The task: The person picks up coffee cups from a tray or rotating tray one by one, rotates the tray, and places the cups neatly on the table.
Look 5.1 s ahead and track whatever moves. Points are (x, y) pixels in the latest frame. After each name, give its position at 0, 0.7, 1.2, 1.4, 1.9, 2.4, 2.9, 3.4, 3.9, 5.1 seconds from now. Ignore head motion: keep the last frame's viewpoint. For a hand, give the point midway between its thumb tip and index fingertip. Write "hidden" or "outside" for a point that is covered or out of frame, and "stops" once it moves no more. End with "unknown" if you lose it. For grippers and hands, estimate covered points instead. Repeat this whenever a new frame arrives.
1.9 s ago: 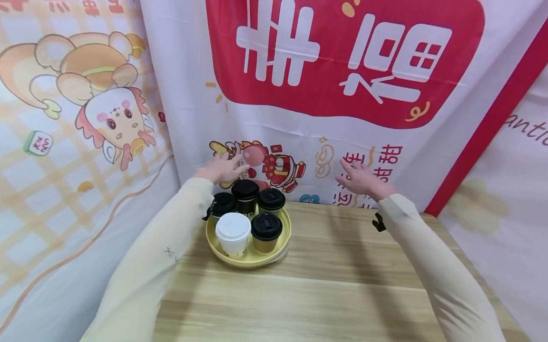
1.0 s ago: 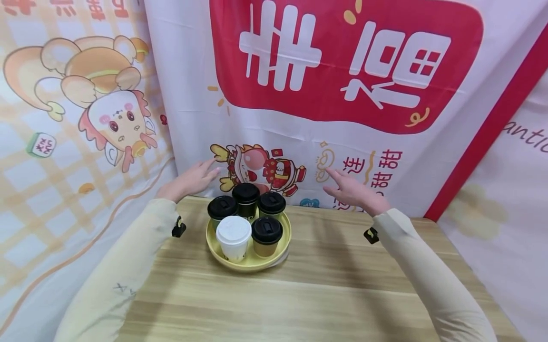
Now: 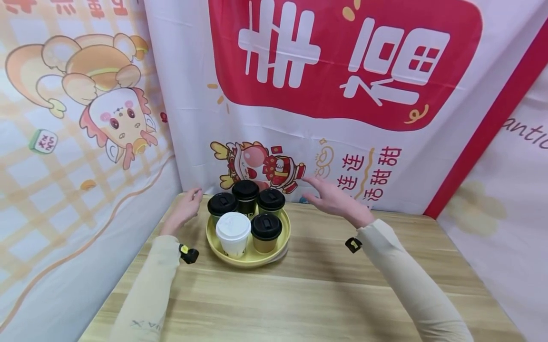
brown coffee cup with black lid: (266, 233) (266, 233) (266, 233) (266, 233) (264, 233) (263, 233) (263, 234) (269, 227) (284, 224) (354, 221)
left hand: (197, 189) (200, 204) (202, 209) (206, 212) stops
right hand: (297, 186) (279, 201) (267, 215) (262, 218) (255, 225) (253, 225) (254, 224) (262, 216) (279, 214) (355, 208)

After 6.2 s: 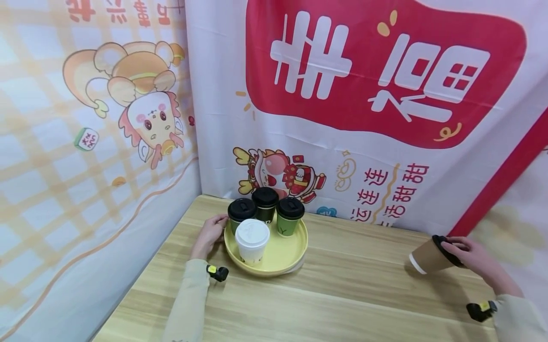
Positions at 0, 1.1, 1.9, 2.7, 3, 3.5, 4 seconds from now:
brown coffee cup with black lid: (433, 256) (450, 260) (449, 262) (454, 263) stops
right hand: (440, 242) (448, 247) (446, 250) (425, 224) (414, 220) (387, 215) (362, 216)

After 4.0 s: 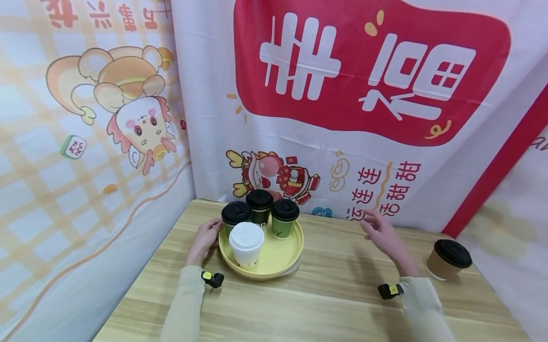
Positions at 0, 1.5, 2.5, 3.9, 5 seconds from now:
left hand: (220, 220) (220, 220) (220, 222) (224, 254) (226, 259)
right hand: (356, 216) (302, 238) stops

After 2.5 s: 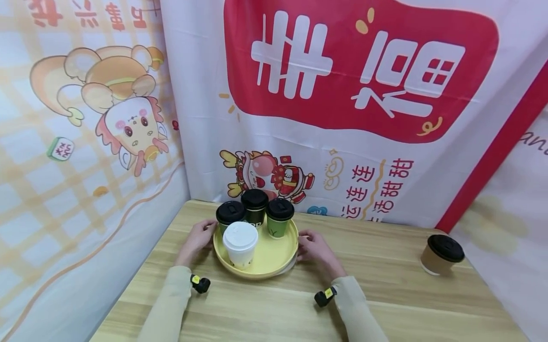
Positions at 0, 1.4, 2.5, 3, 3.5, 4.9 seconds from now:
left hand: (214, 223) (219, 255) (220, 260) (217, 255) (232, 266) (241, 271)

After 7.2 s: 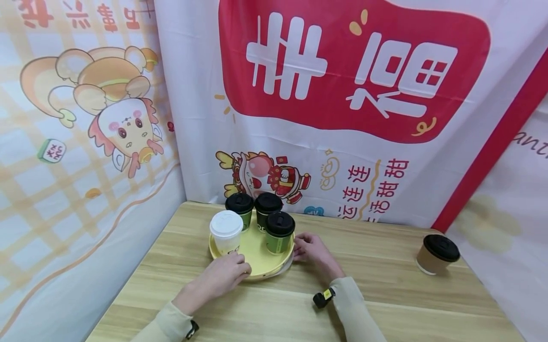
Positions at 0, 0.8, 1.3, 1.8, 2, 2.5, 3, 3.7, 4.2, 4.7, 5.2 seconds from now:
left hand: (245, 274) (230, 272) (229, 259) (212, 221) (207, 216) (200, 217) (205, 222) (208, 223) stops
right hand: (289, 239) (289, 240) (289, 240) (289, 241) (289, 240) (289, 241) (289, 241) (289, 241) (295, 237) (292, 221) (277, 221)

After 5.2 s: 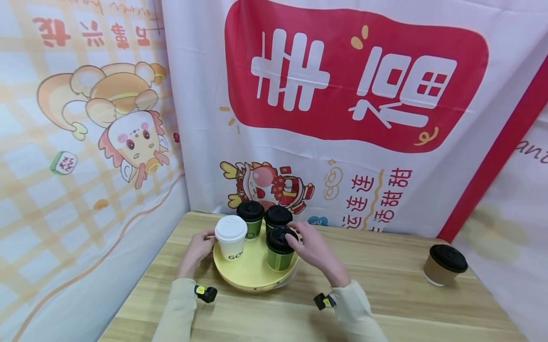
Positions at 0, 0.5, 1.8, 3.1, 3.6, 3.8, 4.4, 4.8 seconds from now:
light green coffee cup with black lid: (281, 248) (278, 249) (277, 251) (332, 241) (355, 247) (362, 245) (389, 252) (398, 256)
right hand: (282, 230) (270, 238) (269, 239) (328, 229) (352, 233) (361, 233) (386, 238) (395, 243)

